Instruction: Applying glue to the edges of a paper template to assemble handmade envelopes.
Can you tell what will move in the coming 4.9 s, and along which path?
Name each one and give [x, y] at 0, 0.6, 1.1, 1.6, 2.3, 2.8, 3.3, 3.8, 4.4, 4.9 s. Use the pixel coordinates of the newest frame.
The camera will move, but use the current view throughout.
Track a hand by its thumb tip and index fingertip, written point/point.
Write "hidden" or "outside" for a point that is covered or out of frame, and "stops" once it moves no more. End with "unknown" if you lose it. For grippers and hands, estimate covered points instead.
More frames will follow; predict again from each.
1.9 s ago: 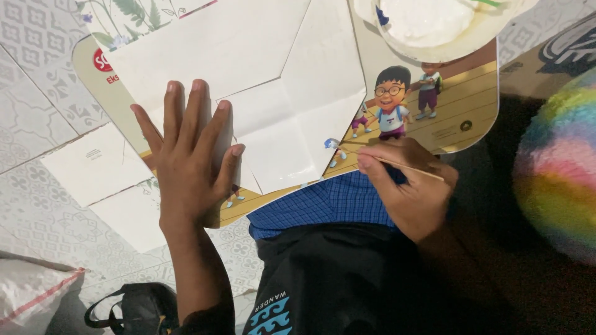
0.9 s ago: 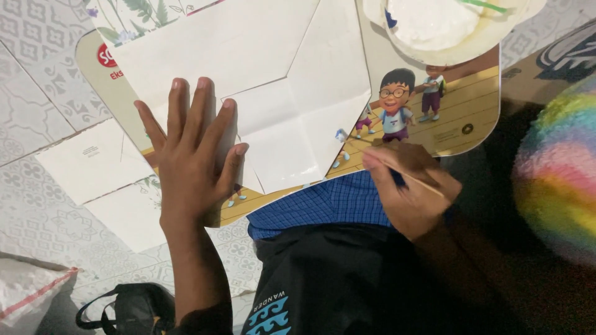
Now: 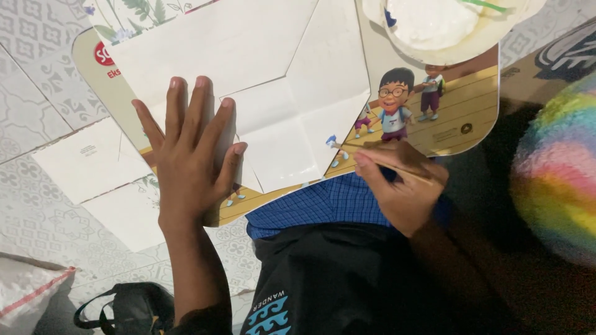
thin wooden brush with blue tip: [381, 162] [411, 130] [388, 146] [376, 155] [512, 63] [494, 50] [473, 131] [406, 130] [410, 139] [405, 146]
left hand: [244, 138]/[234, 99] [242, 139]/[232, 97] [242, 137]/[229, 97] [241, 137]/[229, 95] [241, 139]/[227, 97] [235, 137]/[218, 96] [239, 136]/[223, 98] stops
right hand: [357, 153]/[364, 150] [382, 119]/[384, 125] [366, 136]/[372, 134] [355, 143]/[361, 143] [491, 45]/[479, 60] [475, 34]/[469, 46] [449, 125]/[446, 127] [388, 128]/[390, 129] [385, 128]/[387, 133] [383, 133]/[381, 138]

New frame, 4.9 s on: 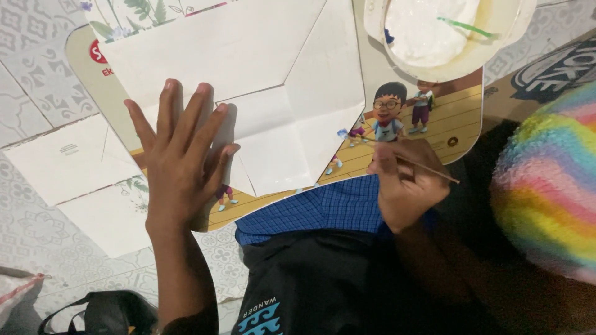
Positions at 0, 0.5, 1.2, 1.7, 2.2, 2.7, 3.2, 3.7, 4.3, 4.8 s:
thin wooden brush with blue tip: [399, 156] [396, 155] [399, 143] [373, 171] [379, 164] [383, 166] [366, 178] [377, 161] [383, 158] [388, 159]
right hand: [379, 143]/[376, 148] [375, 145]/[376, 146] [376, 134]/[378, 139] [355, 156]/[360, 160] [361, 148]/[364, 153] [363, 152]/[367, 158] [346, 167]/[352, 169] [360, 150]/[362, 156] [366, 142]/[369, 149] [377, 141]/[381, 142]

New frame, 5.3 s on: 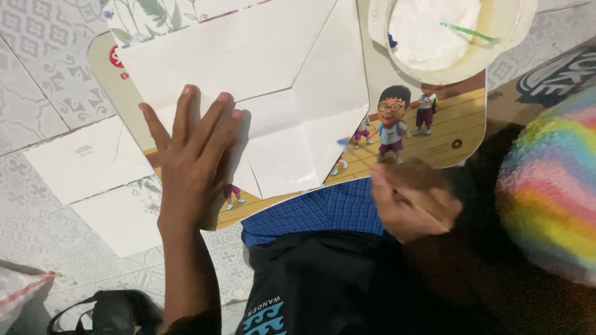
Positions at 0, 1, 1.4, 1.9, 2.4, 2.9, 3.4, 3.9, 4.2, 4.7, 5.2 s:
thin wooden brush with blue tip: [393, 186] [487, 54] [526, 34] [311, 136] [280, 161] [273, 164] [268, 168] [277, 170] [270, 176] [270, 178] [272, 182]
left hand: [235, 139]/[241, 109] [239, 143]/[207, 115] [230, 144]/[192, 115] [268, 183]/[205, 117] [275, 183]/[210, 116] [276, 181]/[209, 117] [275, 182]/[209, 117] [271, 181]/[208, 118] stops
right hand: [394, 185]/[385, 176] [479, 35]/[473, 52] [550, 51]/[538, 49] [292, 142]/[297, 141] [262, 165]/[266, 158] [258, 167]/[261, 160] [254, 171]/[254, 165] [266, 173]/[262, 165] [260, 174]/[253, 167] [260, 178]/[255, 179] [264, 184]/[258, 184]

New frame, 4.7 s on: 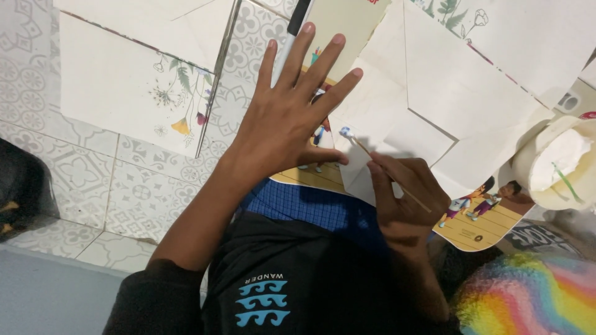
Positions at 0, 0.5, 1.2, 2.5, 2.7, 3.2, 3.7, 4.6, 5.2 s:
thin wooden brush with blue tip: [386, 170] [381, 174] [400, 169] [393, 157] [389, 156] [391, 154] [392, 163] [400, 160] [388, 177]
left hand: [348, 163]/[360, 70] [346, 164]/[360, 69] [340, 161]/[358, 68] [341, 162]/[359, 69] [341, 161]/[359, 68] [343, 157]/[361, 68] [342, 156]/[361, 68] [336, 139]/[363, 70] [334, 135]/[362, 69]
right hand: [368, 161]/[370, 160] [367, 168]/[365, 165] [381, 162]/[386, 155] [377, 148]/[380, 146] [371, 149]/[376, 148] [373, 145]/[379, 144] [371, 156]/[377, 152] [380, 154]/[383, 145] [375, 170]/[373, 161]

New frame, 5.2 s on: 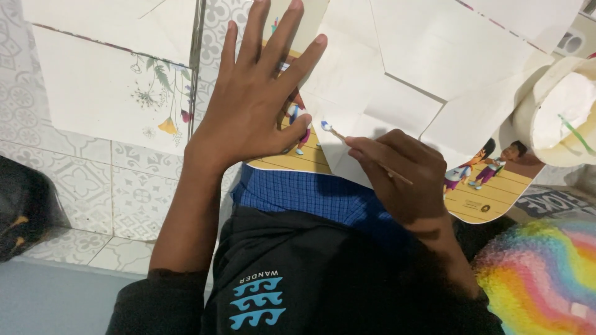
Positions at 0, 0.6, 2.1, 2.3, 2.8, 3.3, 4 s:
thin wooden brush with blue tip: [367, 154] [383, 143] [364, 148] [361, 160] [358, 152] [360, 150] [366, 144]
left hand: [309, 117]/[324, 41] [307, 116]/[323, 42] [304, 118]/[321, 45] [305, 118]/[321, 44] [303, 118]/[319, 44] [301, 116]/[317, 43] [296, 103]/[313, 35]
right hand: [353, 148]/[350, 138] [359, 136]/[362, 130] [349, 143]/[353, 136] [348, 152]/[353, 147] [344, 143]/[345, 135] [345, 141]/[347, 137] [348, 135]/[349, 133]

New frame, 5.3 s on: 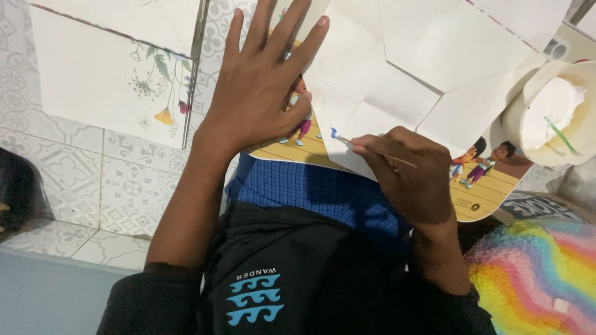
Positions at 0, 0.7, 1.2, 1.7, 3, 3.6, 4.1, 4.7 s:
thin wooden brush with blue tip: [373, 151] [369, 154] [367, 150] hidden outside outside outside [399, 127]
left hand: [299, 88]/[324, 22] [299, 87]/[323, 20] [299, 87]/[323, 20] [306, 90]/[330, 20] [312, 95]/[336, 19] [310, 94]/[335, 18] [310, 100]/[334, 26] [310, 95]/[336, 30]
right hand: [357, 143]/[357, 140] [355, 151]/[354, 145] [350, 147]/[350, 141] outside [587, 133]/outside [594, 137]/outside [572, 203]/[570, 198] [373, 125]/[376, 123]

